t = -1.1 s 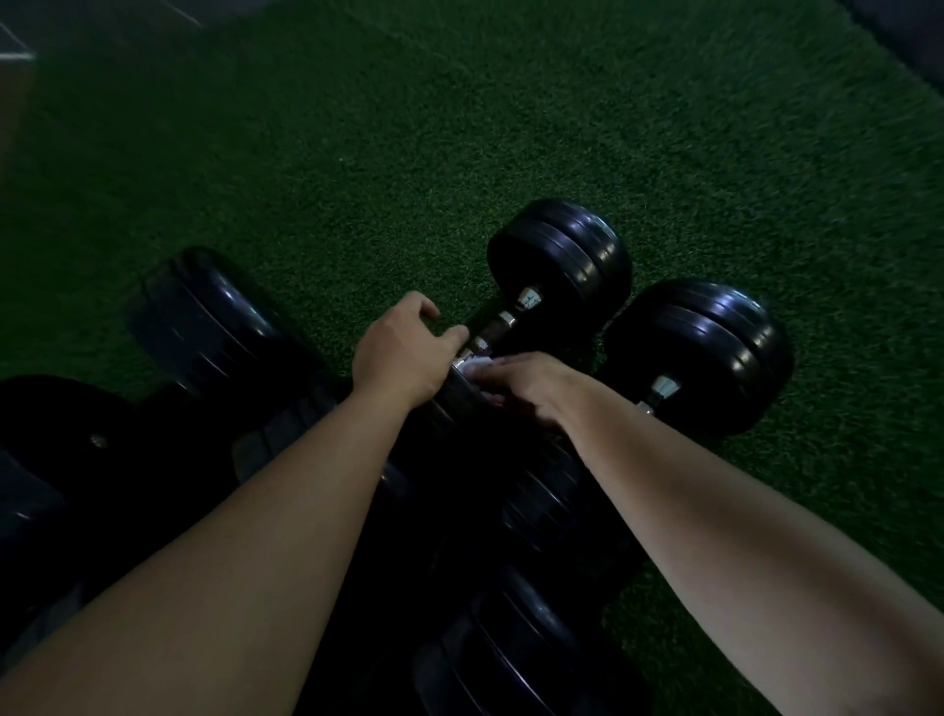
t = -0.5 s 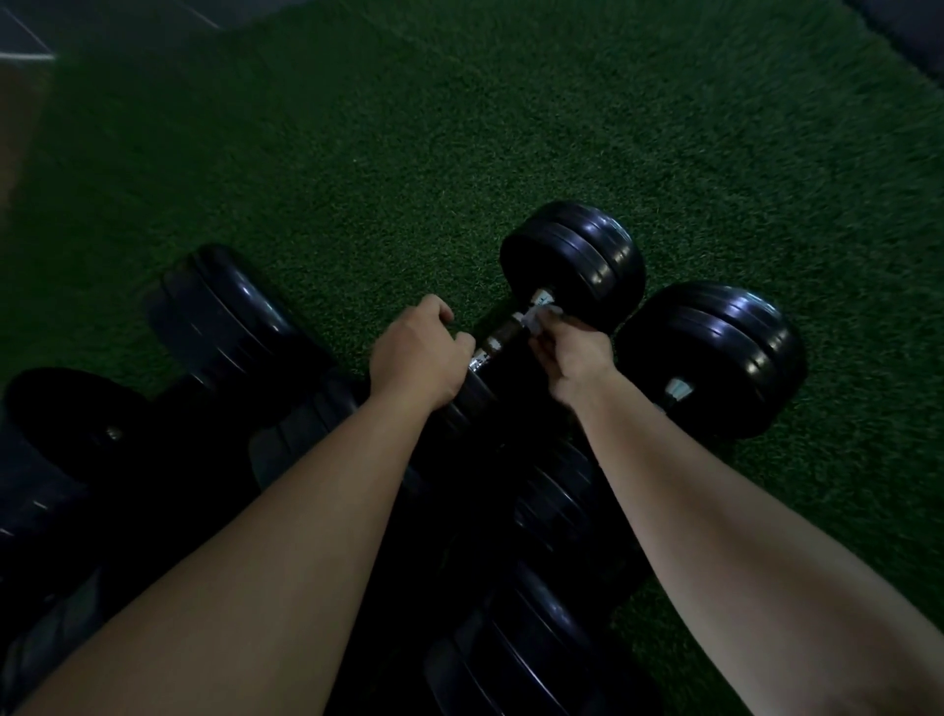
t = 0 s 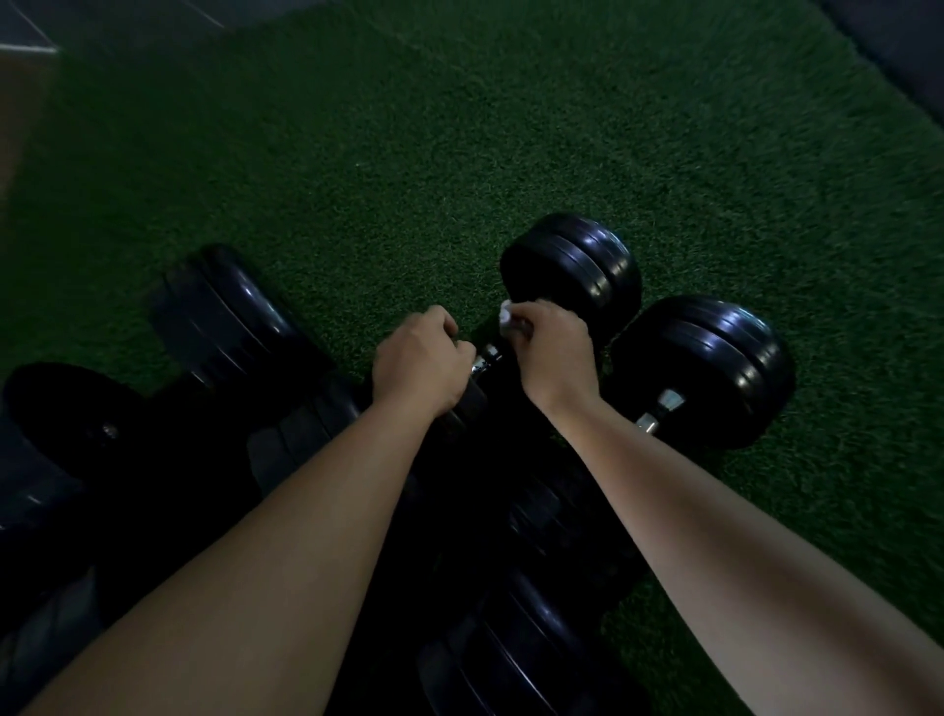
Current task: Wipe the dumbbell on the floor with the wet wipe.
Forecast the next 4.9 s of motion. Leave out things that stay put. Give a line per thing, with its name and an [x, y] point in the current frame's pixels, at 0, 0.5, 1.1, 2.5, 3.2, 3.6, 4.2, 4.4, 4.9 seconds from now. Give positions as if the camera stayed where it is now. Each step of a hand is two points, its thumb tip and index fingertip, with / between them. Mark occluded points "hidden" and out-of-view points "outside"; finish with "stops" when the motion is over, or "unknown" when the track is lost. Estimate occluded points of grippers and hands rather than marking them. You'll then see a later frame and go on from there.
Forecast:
small white wet wipe: [506, 313] [495, 348] [288, 342] [238, 551] [161, 533] [160, 524] [126, 550] outside hidden
left hand: [461, 335]/[452, 325] [462, 327]/[454, 324] [300, 358]/[303, 330] [216, 546]/[221, 543] [151, 544]/[147, 546] [151, 542]/[146, 542] [110, 583]/[101, 575] outside unknown
right hand: [512, 324]/[500, 317] [494, 343]/[476, 334] [305, 345]/[294, 339] [263, 487]/[266, 436] [262, 489]/[271, 438] [266, 487]/[262, 438] [183, 540]/[206, 490] outside unknown

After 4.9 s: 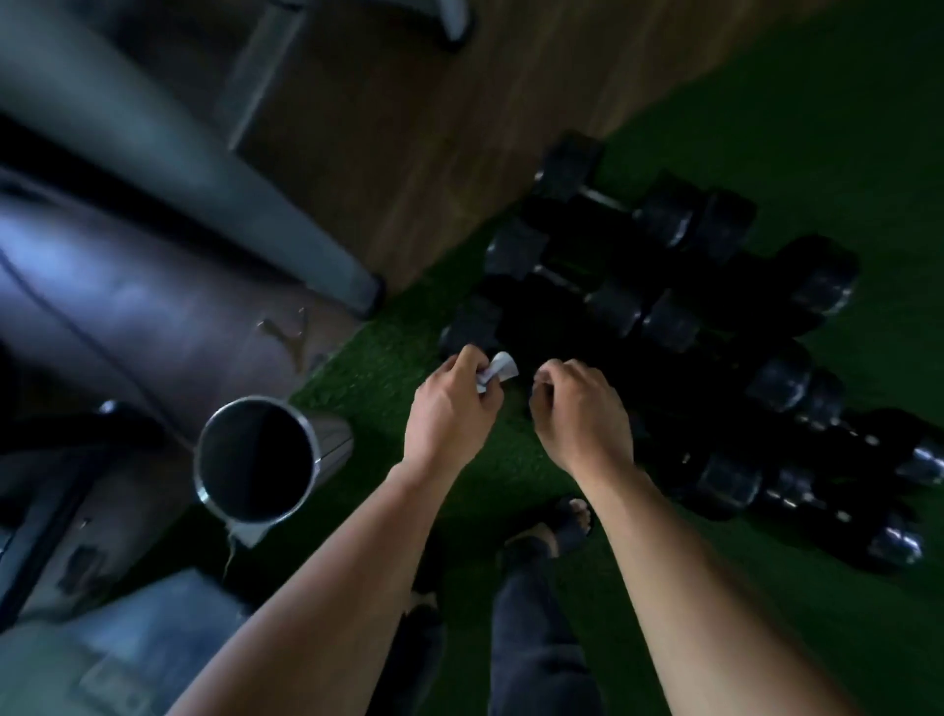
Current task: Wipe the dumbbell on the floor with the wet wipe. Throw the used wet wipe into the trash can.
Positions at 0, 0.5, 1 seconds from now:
small white wet wipe: [499, 369] [126, 521] [129, 520]
left hand: [490, 381]/[483, 376] [116, 529]/[118, 524] [124, 526]/[127, 524]
right hand: [541, 381]/[537, 383] [162, 506]/[183, 500] [148, 517]/[165, 506]

